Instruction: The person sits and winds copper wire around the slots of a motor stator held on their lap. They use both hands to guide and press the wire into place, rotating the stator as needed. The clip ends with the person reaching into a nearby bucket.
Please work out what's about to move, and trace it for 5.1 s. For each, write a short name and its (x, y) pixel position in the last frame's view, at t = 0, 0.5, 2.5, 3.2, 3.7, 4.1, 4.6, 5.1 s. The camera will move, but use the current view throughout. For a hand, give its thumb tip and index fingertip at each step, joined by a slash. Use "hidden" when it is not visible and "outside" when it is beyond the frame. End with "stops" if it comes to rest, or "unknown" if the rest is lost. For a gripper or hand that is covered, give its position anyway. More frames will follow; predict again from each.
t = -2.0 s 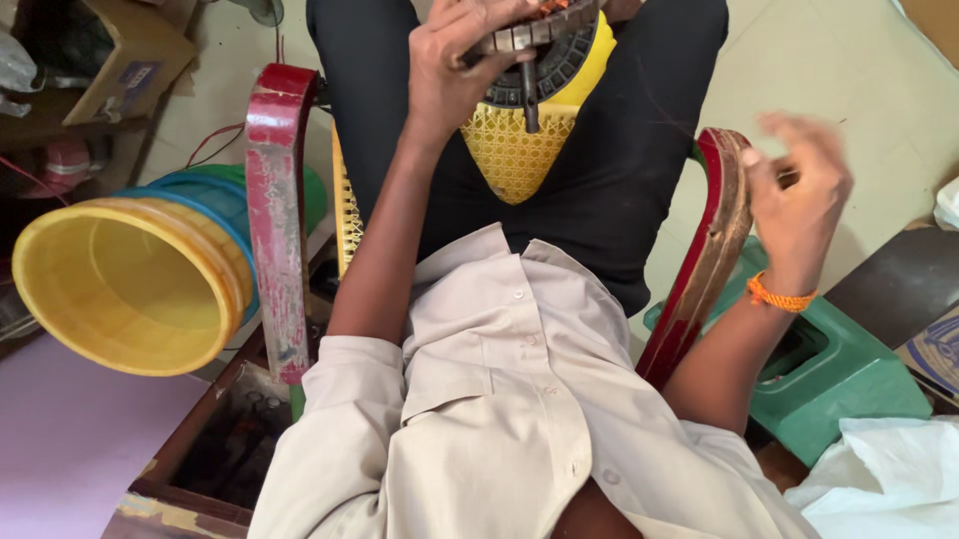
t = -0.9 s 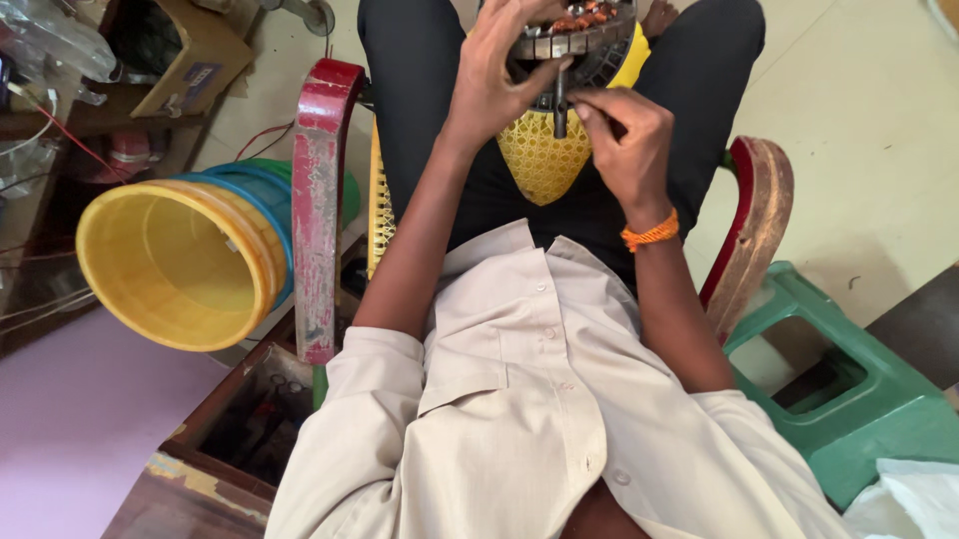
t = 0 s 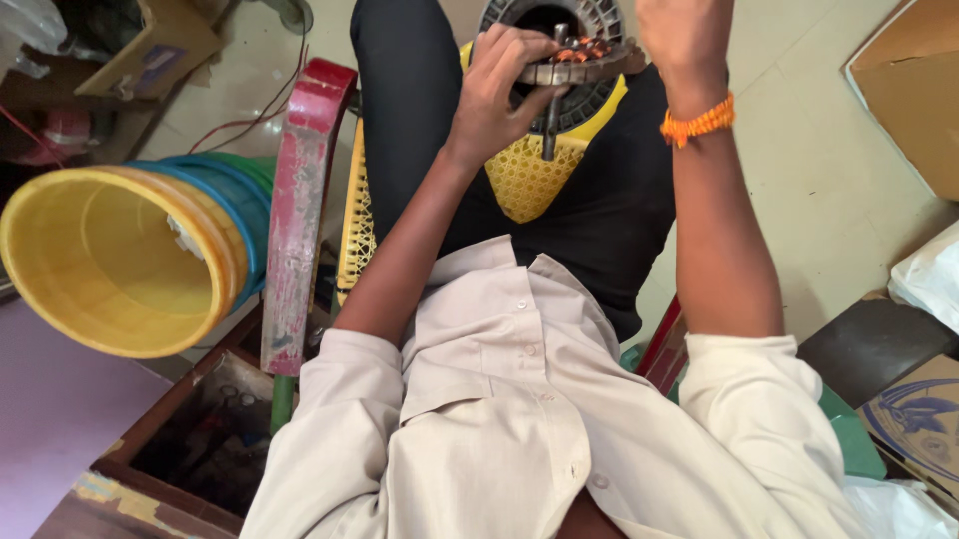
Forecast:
thin copper wire: (616, 33) outside hidden (567, 85) (580, 146) (609, 64) (598, 20) (582, 19)
left hand: (563, 89)/(552, 47) (566, 36)/(571, 23) (589, 26)/(582, 26) (569, 37)/(576, 23) (572, 106)/(573, 48) (562, 86)/(554, 51) (565, 93)/(554, 53) (583, 27)/(589, 13)

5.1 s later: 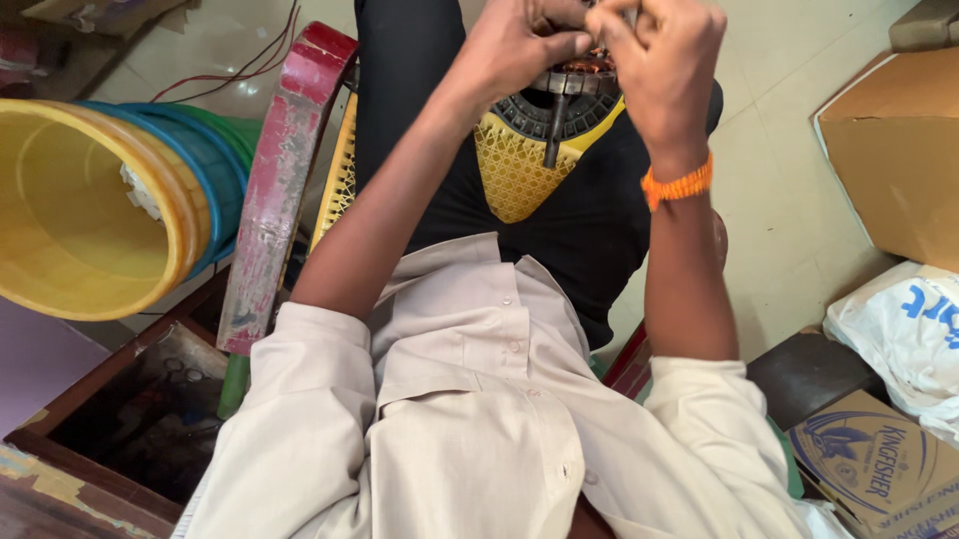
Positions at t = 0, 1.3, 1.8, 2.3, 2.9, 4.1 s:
thin copper wire: (590, 30) (623, 82) (585, 32) (558, 87) (577, 156) hidden
left hand: (589, 38)/(596, 25) (557, 98)/(553, 65) (574, 58)/(568, 31) (556, 53)/(564, 47) (572, 110)/(581, 60) (594, 33)/(585, 23)
right hand: (604, 15)/(613, 19) (636, 90)/(643, 95) (593, 13)/(602, 11) (564, 99)/(577, 101) (592, 155)/(601, 158) (593, 14)/(612, 19)

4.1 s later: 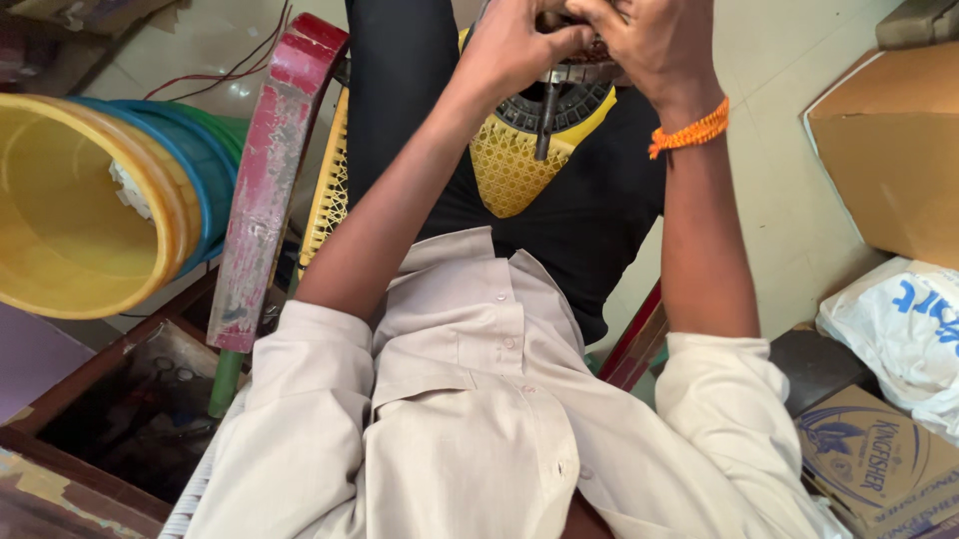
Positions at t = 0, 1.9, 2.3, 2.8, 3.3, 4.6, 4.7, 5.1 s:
thin copper wire: hidden hidden hidden (558, 76) (555, 127) (590, 26) (590, 24) (562, 89)
left hand: (584, 26)/(576, 17) (554, 88)/(549, 47) (549, 55)/(547, 39) (552, 41)/(560, 41) (560, 71)/(568, 24) (573, 55)/(566, 17) (587, 40)/(583, 17) (564, 51)/(571, 44)

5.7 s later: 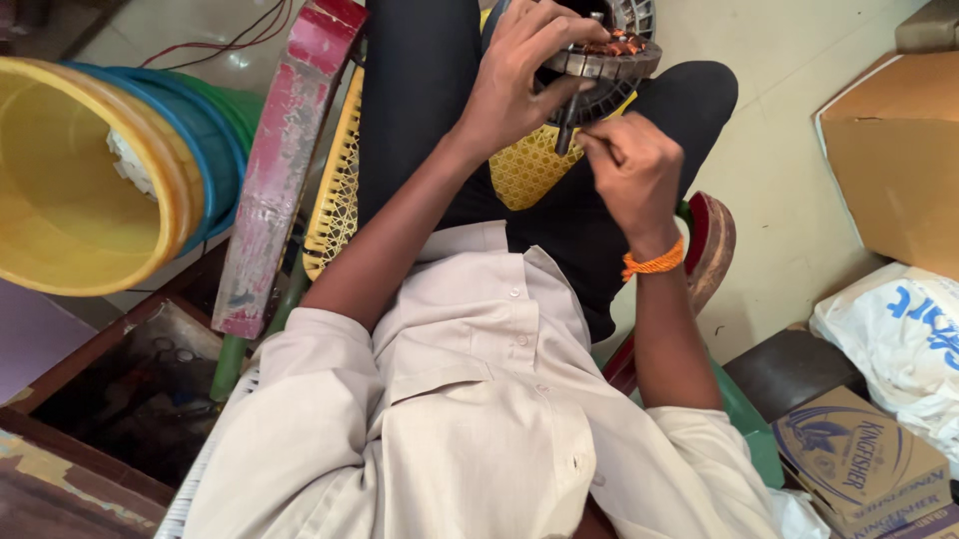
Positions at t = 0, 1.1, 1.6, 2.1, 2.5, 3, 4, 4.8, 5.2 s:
thin copper wire: (569, 129) (625, 4) (575, 90) (609, 124) (625, 50) (619, 8) (623, 81) (579, 129) (627, 53)
left hand: (589, 90)/(598, 33) (625, 16)/outside (592, 30)/(602, 24) (595, 79)/(605, 29) (591, 79)/(599, 31) (627, 21)/(621, 10) (601, 26)/(607, 16) (584, 84)/(607, 20) (580, 80)/(588, 34)
right hand: (585, 134)/(594, 134) outside (578, 97)/(588, 99) (620, 126)/(627, 122) (644, 53)/(652, 59) outside (638, 97)/(640, 89) (590, 139)/(590, 134) (645, 60)/(653, 69)

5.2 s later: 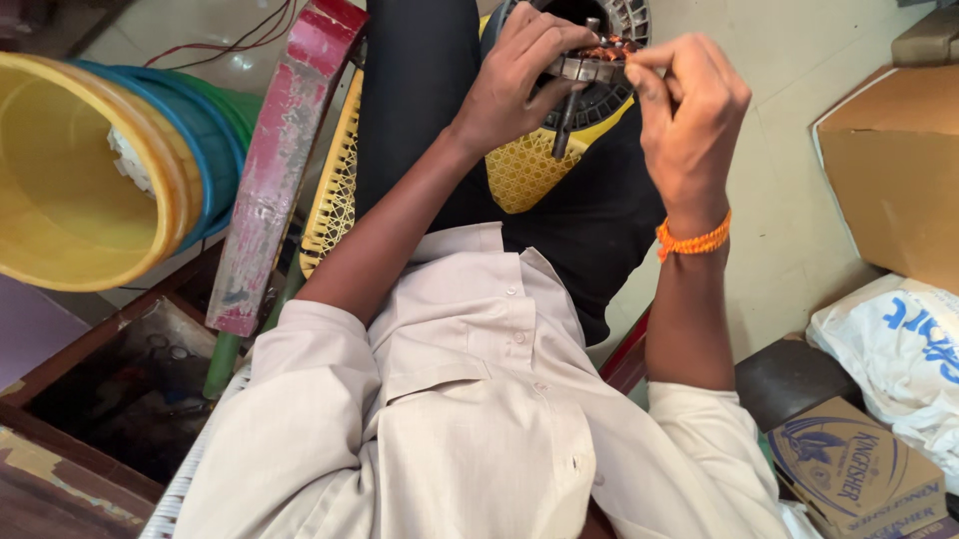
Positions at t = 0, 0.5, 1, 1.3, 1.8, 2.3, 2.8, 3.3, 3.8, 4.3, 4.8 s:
thin copper wire: (622, 58) (612, 17) (582, 84) (571, 97) (630, 116) (621, 30) (608, 5) (579, 81) (576, 131) (618, 56) (622, 19)
left hand: (577, 85)/(584, 39) (619, 38)/outside (586, 38)/(593, 29) (594, 31)/(604, 16) (589, 85)/(600, 35) (589, 86)/(591, 38) (605, 21)/outside (580, 36)/(591, 27) (581, 102)/(596, 37) (586, 85)/(592, 41) (606, 51)/outside
right hand: (640, 66)/(648, 74) (625, 5)/outside (594, 102)/(598, 94) (574, 118)/(576, 115) (644, 127)/(652, 129) (633, 20)/(643, 25) outside (584, 96)/(594, 93) (577, 144)/(579, 140) (634, 60)/(648, 71) (639, 6)/outside

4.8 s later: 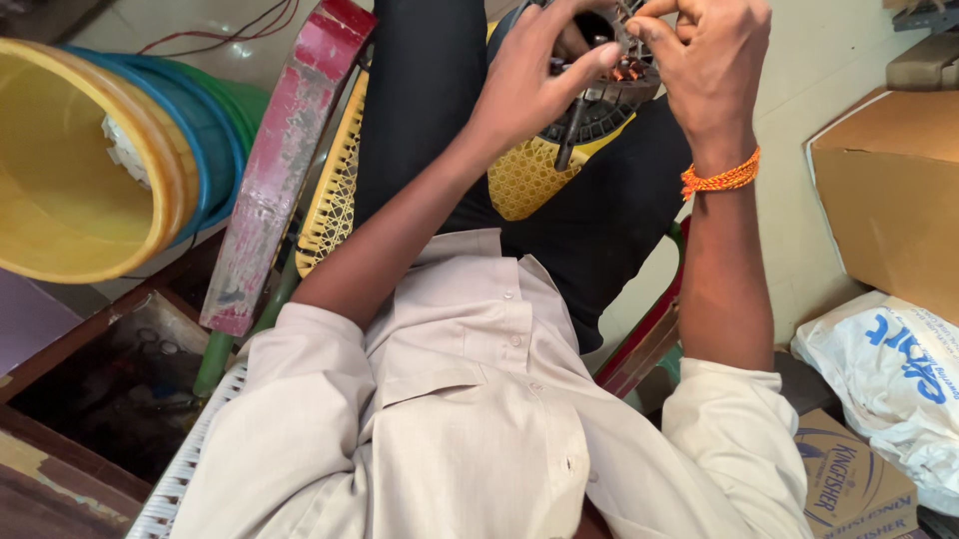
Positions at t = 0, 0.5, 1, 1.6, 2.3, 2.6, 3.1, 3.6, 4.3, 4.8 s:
thin copper wire: (626, 36) (599, 100) (573, 111) (622, 146) (617, 72) (617, 38) (610, 41) (779, 139) (675, 171) hidden
left hand: (609, 66)/(603, 15) (592, 54)/(598, 47) (592, 50)/(604, 41) (588, 98)/(595, 53) (589, 103)/(586, 60) (594, 107)/(590, 58) (604, 45)/(599, 33) (592, 49)/(595, 35) (602, 36)/(600, 25) (605, 40)/(608, 24)
right hand: (643, 24)/(646, 17) (615, 113)/(623, 109) (574, 127)/(579, 127) (633, 154)/(638, 153) (631, 72)/(648, 72) (638, 22)/(633, 17) (622, 32)/(644, 50) (786, 137)/(792, 153) (713, 173)/(705, 173) (691, 131)/(720, 81)

